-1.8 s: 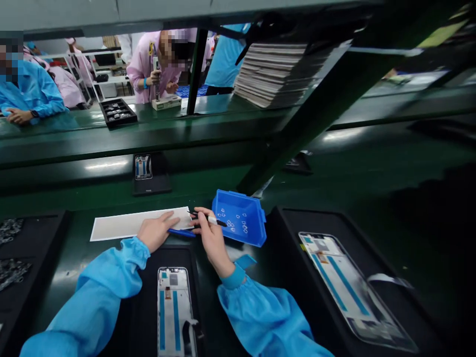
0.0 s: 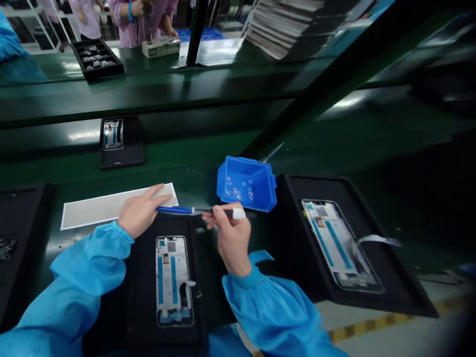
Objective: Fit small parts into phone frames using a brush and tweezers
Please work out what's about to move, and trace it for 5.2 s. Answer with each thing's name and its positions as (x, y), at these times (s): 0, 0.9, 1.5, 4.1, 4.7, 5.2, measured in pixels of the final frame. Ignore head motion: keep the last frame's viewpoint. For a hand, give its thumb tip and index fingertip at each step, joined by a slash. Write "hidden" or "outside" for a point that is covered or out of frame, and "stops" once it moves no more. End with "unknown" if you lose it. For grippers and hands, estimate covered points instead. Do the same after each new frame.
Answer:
blue-handled brush: (173, 210) (172, 229) (177, 231) hidden (10, 145) (140, 309)
black tweezers with white tape: (225, 213) (205, 240) (205, 240) hidden (220, 226) (206, 233)
black tray with phone frame: (122, 141) (122, 141) (122, 141) hidden (70, 146) (179, 281)
left hand: (154, 208)/(169, 200) (171, 233)/(170, 235) (173, 234)/(170, 234) unknown
right hand: (209, 206)/(212, 213) (189, 233)/(193, 241) (189, 234)/(194, 242) unknown

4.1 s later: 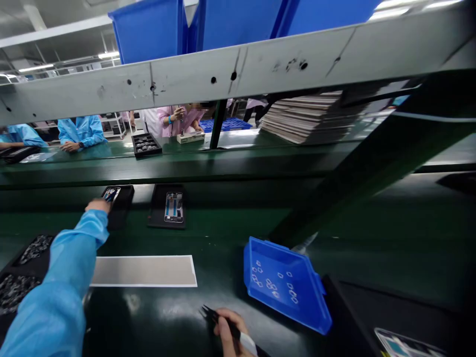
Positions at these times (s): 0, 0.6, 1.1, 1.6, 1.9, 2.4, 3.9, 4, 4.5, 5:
blue-handled brush: hidden (84, 201) outside (80, 328) (77, 344) (79, 352) outside outside outside outside
black tweezers with white tape: hidden (249, 336) (230, 341) outside (129, 350) (124, 344) (128, 351) (129, 351) outside outside
black tray with phone frame: hidden (116, 208) outside outside stops
small black component: hidden hidden hidden (90, 328) (99, 341) (98, 352) outside outside outside (118, 354)

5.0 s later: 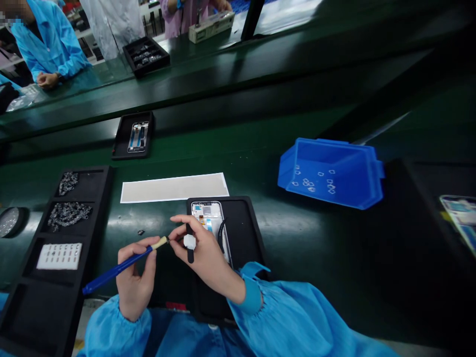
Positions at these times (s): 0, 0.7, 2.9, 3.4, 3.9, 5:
blue-handled brush: (125, 265) (130, 245) outside outside (109, 248) (126, 242)
black tweezers with white tape: (190, 239) (193, 233) hidden hidden (151, 246) (127, 243)
small black component: (169, 239) (173, 241) hidden hidden (108, 237) (117, 240)
left hand: (152, 251)/(144, 252) (149, 243)/(140, 240) outside outside (110, 255)/(102, 250) (128, 241)/(125, 238)

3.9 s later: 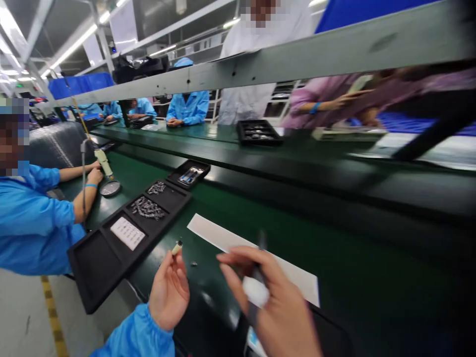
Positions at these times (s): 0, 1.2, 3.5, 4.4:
blue-handled brush: (176, 251) (189, 258) (129, 241) (269, 274)
black tweezers with white tape: (257, 280) (212, 260) (248, 291) (336, 340)
small black component: (180, 242) (191, 250) (153, 231) (311, 304)
left hand: (172, 256)/(174, 248) (188, 259)/(192, 254) (136, 232)/(135, 234) (282, 285)/(279, 278)
right hand: (230, 270)/(230, 256) (195, 254)/(198, 240) (222, 282)/(224, 269) (324, 326)/(314, 304)

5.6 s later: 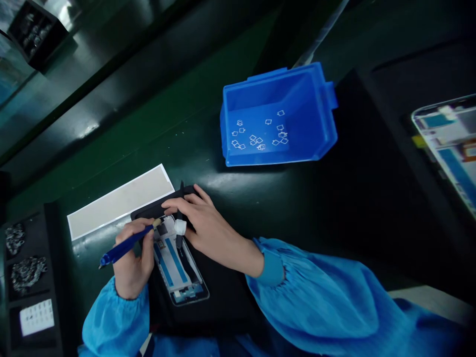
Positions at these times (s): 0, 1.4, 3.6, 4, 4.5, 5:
blue-handled brush: (129, 244) (142, 243) (187, 252) (181, 247) (165, 275) (170, 277)
black tweezers with white tape: (181, 216) (180, 217) (198, 204) (198, 212) (181, 220) (173, 225)
left hand: (150, 231)/(146, 228) (159, 227)/(157, 226) (178, 252)/(174, 246) (162, 247)/(167, 225) (154, 273)/(150, 256) (160, 277)/(154, 255)
right hand: (185, 221)/(161, 208) (185, 223)/(160, 209) (179, 210)/(183, 202) (174, 212)/(173, 207) (170, 221)/(160, 218) (166, 224)/(159, 226)

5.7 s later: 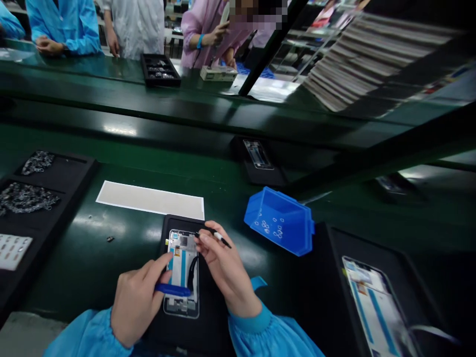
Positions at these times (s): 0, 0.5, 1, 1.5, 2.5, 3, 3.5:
blue-handled brush: (171, 290) (194, 281) (192, 284) (154, 269) (149, 264) (140, 259) (141, 259)
black tweezers with white tape: (217, 236) (210, 237) (208, 238) (210, 239) (200, 294) (200, 286) (208, 270)
left hand: (162, 272)/(171, 253) (170, 262)/(189, 240) (170, 264)/(187, 244) (160, 260)/(169, 262) (175, 263)/(174, 260) (168, 261)/(165, 261) (171, 267)/(167, 266)
right hand: (200, 232)/(206, 225) (193, 234)/(200, 226) (191, 236)/(199, 227) (192, 237)/(198, 227) (182, 286)/(169, 284) (174, 275)/(169, 276) (179, 271)/(186, 258)

